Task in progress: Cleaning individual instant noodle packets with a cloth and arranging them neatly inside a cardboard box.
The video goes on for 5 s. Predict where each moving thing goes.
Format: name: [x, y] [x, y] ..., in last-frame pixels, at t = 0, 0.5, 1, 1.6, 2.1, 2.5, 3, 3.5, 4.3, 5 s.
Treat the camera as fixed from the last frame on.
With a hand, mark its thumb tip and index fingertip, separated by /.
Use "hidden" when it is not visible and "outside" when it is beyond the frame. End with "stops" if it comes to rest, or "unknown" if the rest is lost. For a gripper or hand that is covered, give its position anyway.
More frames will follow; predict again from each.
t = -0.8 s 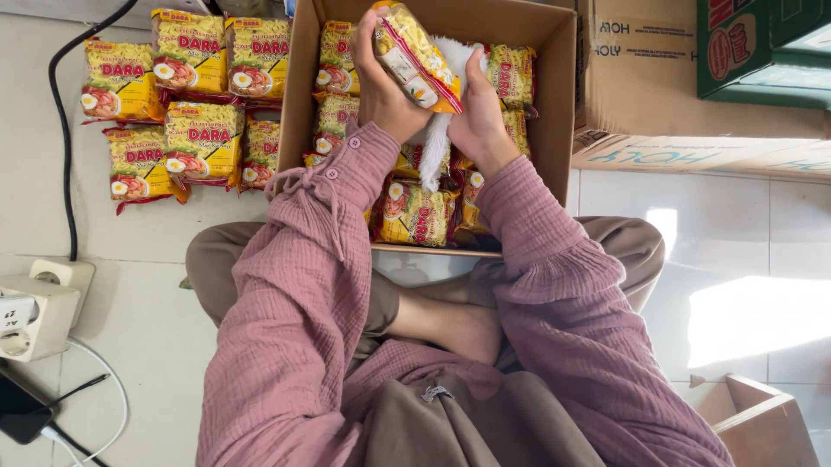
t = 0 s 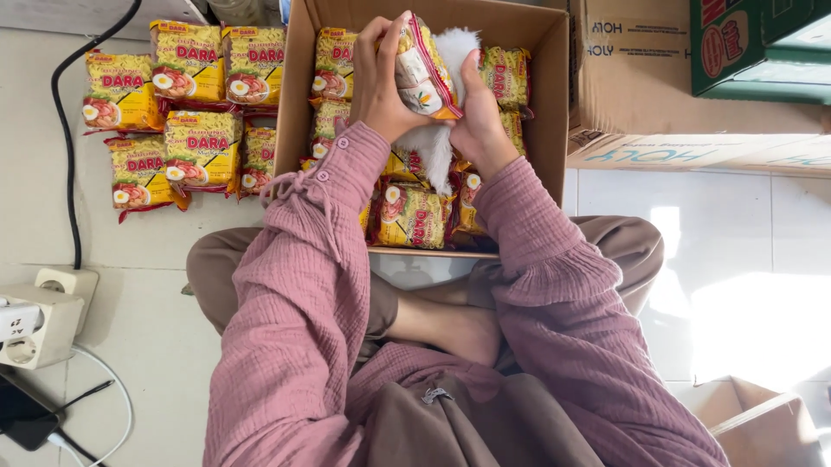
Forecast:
yellow instant noodle packet: [423, 67] [415, 59] [421, 68] [413, 56] [393, 58] [400, 63] [402, 59] [413, 50] [424, 63] [426, 57]
fluffy white cloth: [451, 80] [450, 51] [446, 43] [463, 57] [462, 60] [466, 58] [460, 61] [455, 66] [467, 54] [454, 121]
left hand: [460, 112]/[400, 19] [455, 111]/[383, 8] [459, 116]/[399, 22] [451, 99]/[390, 6] [434, 96]/[414, 22] [448, 103]/[420, 25] [434, 98]/[410, 18] [440, 93]/[405, 7] [454, 107]/[400, 16] [440, 120]/[383, 10]
right hand: [469, 50]/[427, 60] [491, 43]/[434, 28] [479, 48]/[423, 48] [434, 60]/[425, 46] [420, 73]/[430, 50] [429, 76]/[440, 45] [423, 67]/[428, 52] [459, 83]/[445, 51] [489, 31]/[457, 30] [448, 48]/[421, 65]

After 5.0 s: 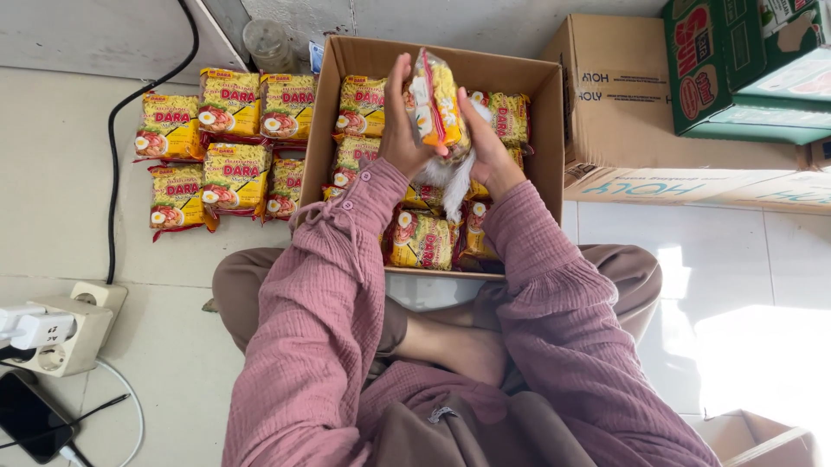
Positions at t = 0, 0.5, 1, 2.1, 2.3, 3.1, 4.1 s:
yellow instant noodle packet: [436, 101] [444, 111] [439, 115] [440, 115] [439, 116] [435, 84] [451, 92]
fluffy white cloth: [461, 156] [489, 127] [486, 118] [490, 117] [491, 115] [479, 126] [478, 122]
left hand: [448, 154]/[401, 62] [437, 106]/[410, 81] [438, 103]/[398, 95] [441, 105]/[408, 98] [442, 107]/[409, 98] [428, 97]/[413, 86] [452, 123]/[418, 86]
right hand: [456, 94]/[432, 108] [455, 97]/[452, 89] [428, 110]/[460, 78] [426, 107]/[466, 81] [430, 111]/[464, 82] [496, 79]/[464, 78] [503, 83]/[454, 84]

